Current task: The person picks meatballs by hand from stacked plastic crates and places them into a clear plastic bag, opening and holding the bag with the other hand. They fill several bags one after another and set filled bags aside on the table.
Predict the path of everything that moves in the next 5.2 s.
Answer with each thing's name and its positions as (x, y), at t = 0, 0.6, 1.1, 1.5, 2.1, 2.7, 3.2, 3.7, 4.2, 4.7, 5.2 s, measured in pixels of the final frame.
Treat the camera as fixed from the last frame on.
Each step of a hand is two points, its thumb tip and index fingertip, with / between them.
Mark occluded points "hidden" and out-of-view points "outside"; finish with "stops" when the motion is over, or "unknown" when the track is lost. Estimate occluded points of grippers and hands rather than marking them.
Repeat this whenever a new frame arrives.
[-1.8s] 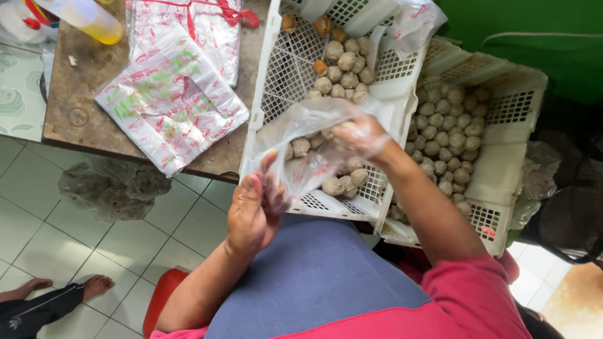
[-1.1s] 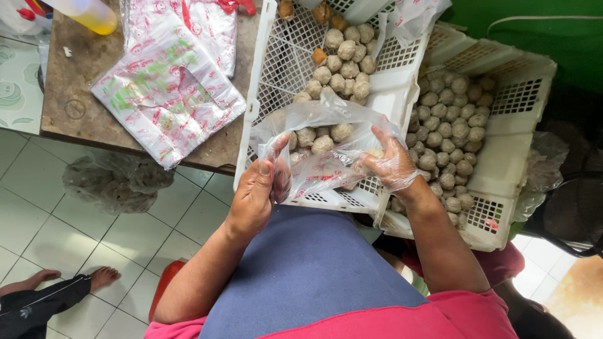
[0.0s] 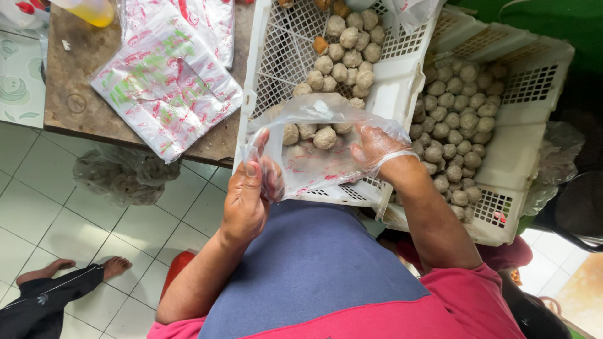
clear plastic bag: (320, 149) (320, 147) (309, 135) (315, 100) (306, 110) (297, 120) (272, 132) (271, 139) (274, 135) (276, 135) (269, 137)
handful of meatballs: hidden hidden hidden hidden hidden (349, 132) (271, 139) (272, 142) (272, 138) hidden hidden
left hand: (250, 165)/(265, 132) (257, 166)/(274, 135) (255, 154)/(271, 121) (267, 59)/(288, 39) unknown
right hand: (352, 148)/(354, 125) (354, 148)/(356, 121) (297, 133)/(297, 112) (378, 112)/(373, 104) (286, 160)/(284, 155) (350, 137)/(332, 127) (333, 140)/(329, 131) (332, 165)/(332, 158) (325, 167)/(326, 164) (347, 173)/(340, 165) (306, 137)/(303, 121)

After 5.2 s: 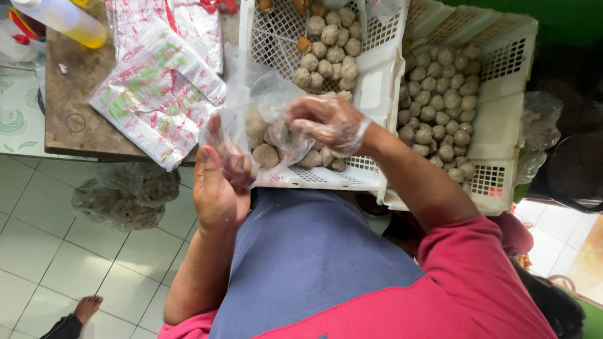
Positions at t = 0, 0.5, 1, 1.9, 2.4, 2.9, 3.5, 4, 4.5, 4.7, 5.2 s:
left hand: (205, 149)/(219, 117) (189, 150)/(203, 117) (191, 152)/(204, 120) (193, 148)/(209, 116) (195, 145)/(212, 113) (193, 149)/(210, 117) (181, 149)/(197, 117) (183, 145)/(203, 115) (175, 149)/(195, 119) (175, 147)/(194, 116) (179, 146)/(197, 117)
right hand: (299, 127)/(295, 113) (352, 118)/(350, 113) (337, 145)/(339, 142) (325, 154)/(321, 146) (334, 167)/(325, 154) (302, 152)/(293, 133) (302, 147)/(305, 134) (320, 138)/(309, 128) (328, 157)/(318, 146) (321, 153)/(315, 152) (261, 159)/(259, 118)

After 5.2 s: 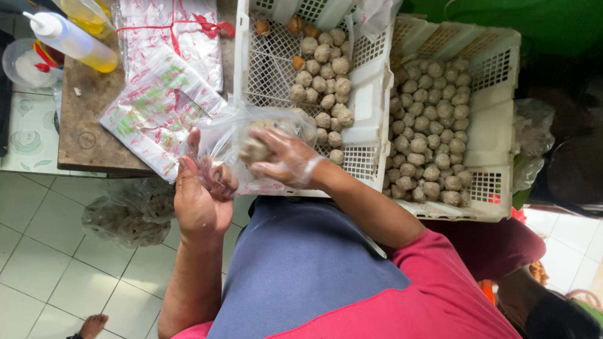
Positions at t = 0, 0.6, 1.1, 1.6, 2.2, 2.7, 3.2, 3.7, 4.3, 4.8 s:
clear plastic bag: (256, 146) (264, 150) (280, 119) (317, 104) (300, 163) (295, 164) (301, 165) (299, 160) (308, 161) (308, 158)
left hand: (178, 158)/(197, 131) (193, 157)/(205, 130) (200, 95)/(209, 79) (183, 80)/(195, 115) (243, 215)/(251, 209) (245, 208)/(252, 201) (241, 210)/(249, 200) (245, 185)/(256, 173) (274, 154)/(289, 147) (273, 160)/(288, 155)
right hand: (258, 170)/(256, 131) (315, 119)/(309, 118) (356, 65)/(351, 69) (414, 62)/(408, 76) (348, 153)/(345, 147) (277, 96)/(292, 67) (314, 72)/(336, 53) (327, 91)/(325, 92) (298, 177)/(297, 159) (294, 173)/(298, 163)

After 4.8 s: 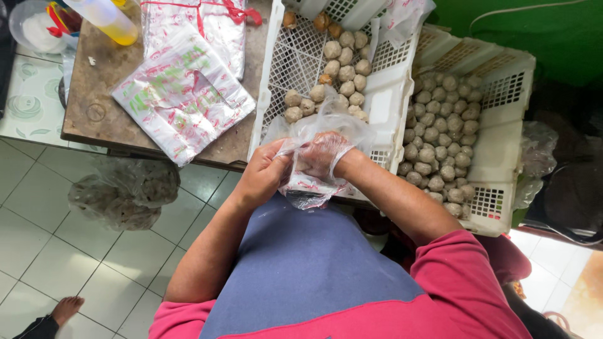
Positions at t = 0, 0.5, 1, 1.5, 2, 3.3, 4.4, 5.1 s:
clear plastic bag: (322, 155) (318, 155) (322, 154) (318, 151) (320, 151) (322, 144) (326, 150) (307, 148)
pair of meatballs: hidden (305, 154) (337, 72) (309, 71) stops
left hand: (291, 152)/(306, 150) (285, 146)/(301, 140) (282, 146)/(300, 140) (285, 146)/(306, 140) (288, 145)/(308, 140) (294, 139)/(312, 133) (312, 177)/(318, 175) (316, 164)/(300, 171)
right hand: (304, 169)/(308, 160) (304, 162)/(308, 153) (344, 57)/(341, 44) (322, 176)/(314, 170) (324, 172)/(320, 169) (333, 176)/(322, 162) (299, 161)/(301, 154) (306, 48)/(293, 45)

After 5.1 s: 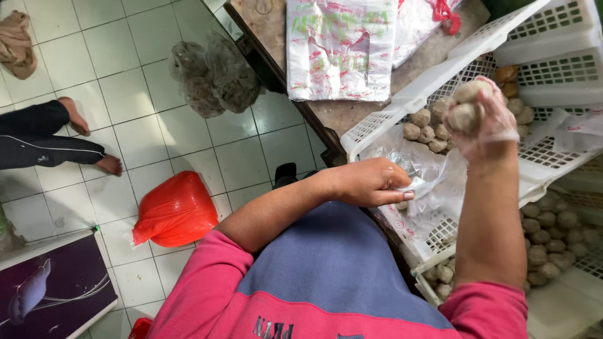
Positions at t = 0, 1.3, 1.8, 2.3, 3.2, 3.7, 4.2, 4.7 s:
clear plastic bag: (415, 179) (413, 190) (414, 194) (414, 187) (423, 187) (461, 191) (561, 165) outside
left hand: (412, 199)/(388, 191) (402, 195)/(410, 199) (400, 174)/(412, 178) (407, 173)/(417, 173) (423, 163)/(437, 171) (502, 159)/(522, 171) outside outside
right hand: (491, 94)/(477, 80) (397, 187)/(414, 172) (410, 192)/(414, 179) (418, 214)/(410, 193) (405, 196)/(407, 180) (461, 232)/(460, 201) (569, 214)/outside (534, 89)/outside

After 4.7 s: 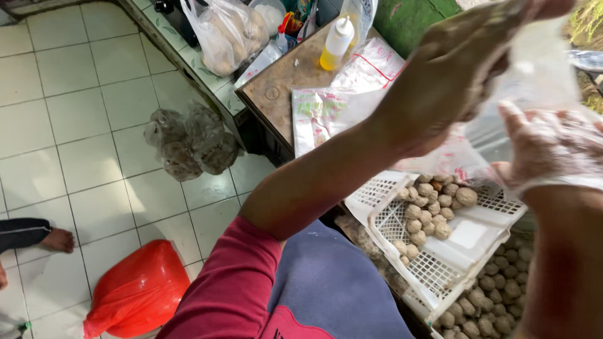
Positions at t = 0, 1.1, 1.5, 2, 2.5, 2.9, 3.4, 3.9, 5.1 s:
clear plastic bag: (499, 108) (341, 133) (340, 133) (338, 135) (335, 135) (340, 131) (337, 132) (336, 134) (341, 133)
left hand: (500, 33)/(533, 28) (314, 138)/(318, 154) (316, 136)/(319, 152) (303, 137)/(304, 155) (294, 125)/(298, 144) (292, 119)/(295, 138) (289, 124)/(291, 143) (286, 123)/(288, 143) (288, 133)/(295, 147)
right hand: (495, 169)/(507, 107) (365, 145)/(362, 139) (374, 141)/(372, 132) (352, 141)/(348, 130) (335, 162)/(333, 141) (315, 155)/(327, 138) (315, 135)/(316, 122) (313, 137)/(316, 122) (286, 146)/(288, 145)

